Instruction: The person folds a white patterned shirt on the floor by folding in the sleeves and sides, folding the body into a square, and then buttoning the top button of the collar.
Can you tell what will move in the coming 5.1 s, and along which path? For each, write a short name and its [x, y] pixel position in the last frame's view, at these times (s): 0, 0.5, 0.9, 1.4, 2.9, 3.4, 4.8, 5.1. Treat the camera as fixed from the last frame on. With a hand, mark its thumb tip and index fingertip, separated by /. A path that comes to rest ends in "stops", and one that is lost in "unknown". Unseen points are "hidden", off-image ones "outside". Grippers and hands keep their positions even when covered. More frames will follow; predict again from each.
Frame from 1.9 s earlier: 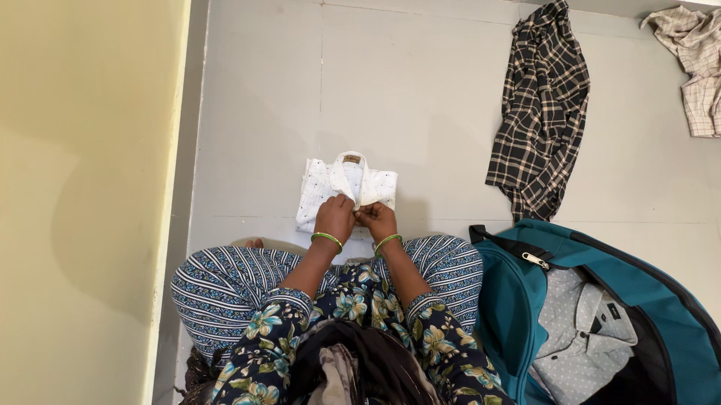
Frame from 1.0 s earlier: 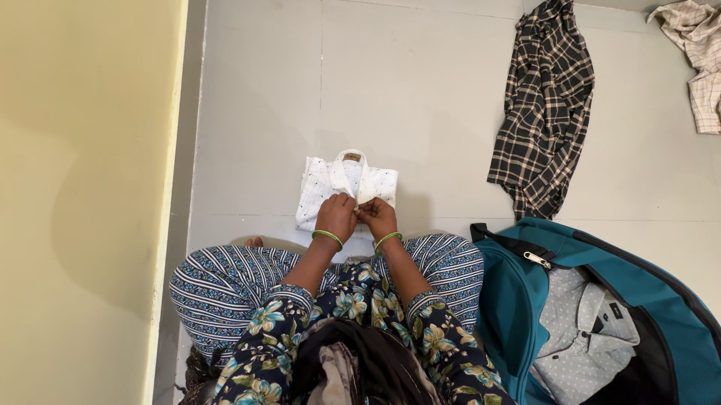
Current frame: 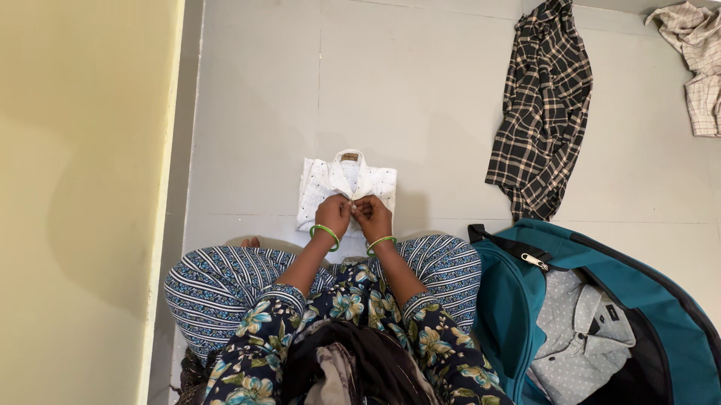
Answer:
white patterned shirt: [347, 195] [348, 195] [349, 194] [348, 195] [349, 200] [350, 195] [348, 177] [349, 183]
left hand: [350, 202]/[347, 207] [353, 203]/[349, 203] [349, 205]/[351, 201] [340, 198]/[349, 179] [314, 171]/[303, 174] [308, 164]/[300, 169] [347, 176]/[343, 159] [345, 190]/[353, 172]
right hand: [354, 211]/[358, 206] [360, 206]/[361, 203] [358, 205]/[362, 202] [356, 207]/[369, 202] [391, 185]/[399, 186] [396, 181]/[400, 181] [352, 205]/[364, 187] [325, 246]/[339, 207]

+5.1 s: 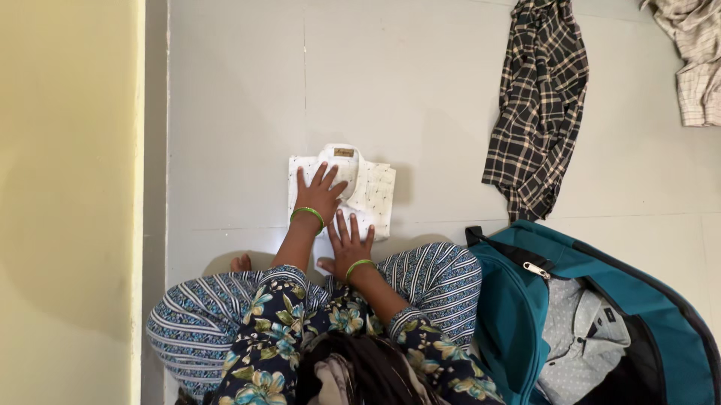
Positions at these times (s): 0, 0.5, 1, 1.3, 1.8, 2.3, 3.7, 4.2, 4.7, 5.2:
white patterned shirt: [340, 195] [342, 201] [343, 207] [339, 208] [349, 207] [348, 207] [352, 218] [349, 214] stops
left hand: [337, 202]/[344, 183] [334, 210]/[338, 177] [334, 239]/[327, 213] [309, 237]/[307, 210] [319, 253]/[308, 238] [321, 255]/[316, 229] [361, 250]/[355, 232] [371, 271]/[365, 228] [369, 278]/[364, 229] [365, 282]/[363, 232]
right hand: [318, 263]/[332, 220] [328, 259]/[334, 220] [366, 249]/[362, 217] [371, 244]/[371, 217] [382, 256]/[377, 234] [380, 256]/[378, 231] [387, 242]/[387, 222] [366, 219]/[376, 192] [361, 216]/[375, 184] [359, 224]/[376, 171]

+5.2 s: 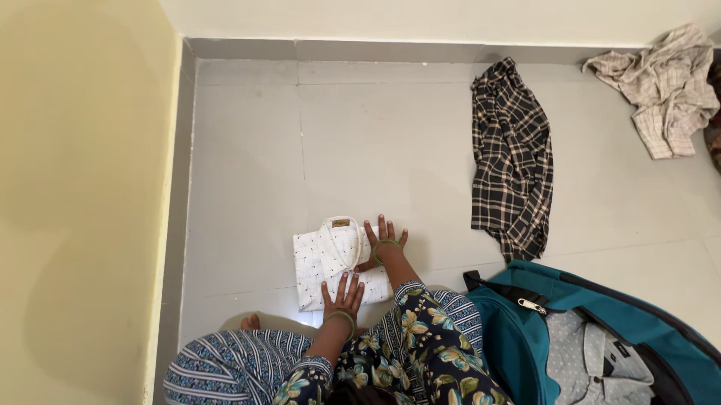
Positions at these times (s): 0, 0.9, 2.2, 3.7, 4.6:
white patterned shirt: [342, 267] [339, 261] [337, 268] [345, 263] [497, 296]
left hand: [368, 333]/[361, 282] [303, 285]/[293, 270] [263, 249]/[255, 245] [304, 251]/[300, 245] [439, 268]/[436, 246]
right hand: [355, 274]/[367, 222] [375, 262]/[397, 237] [430, 238]/[422, 228] [385, 261]/[390, 246] [549, 323]/[561, 301]

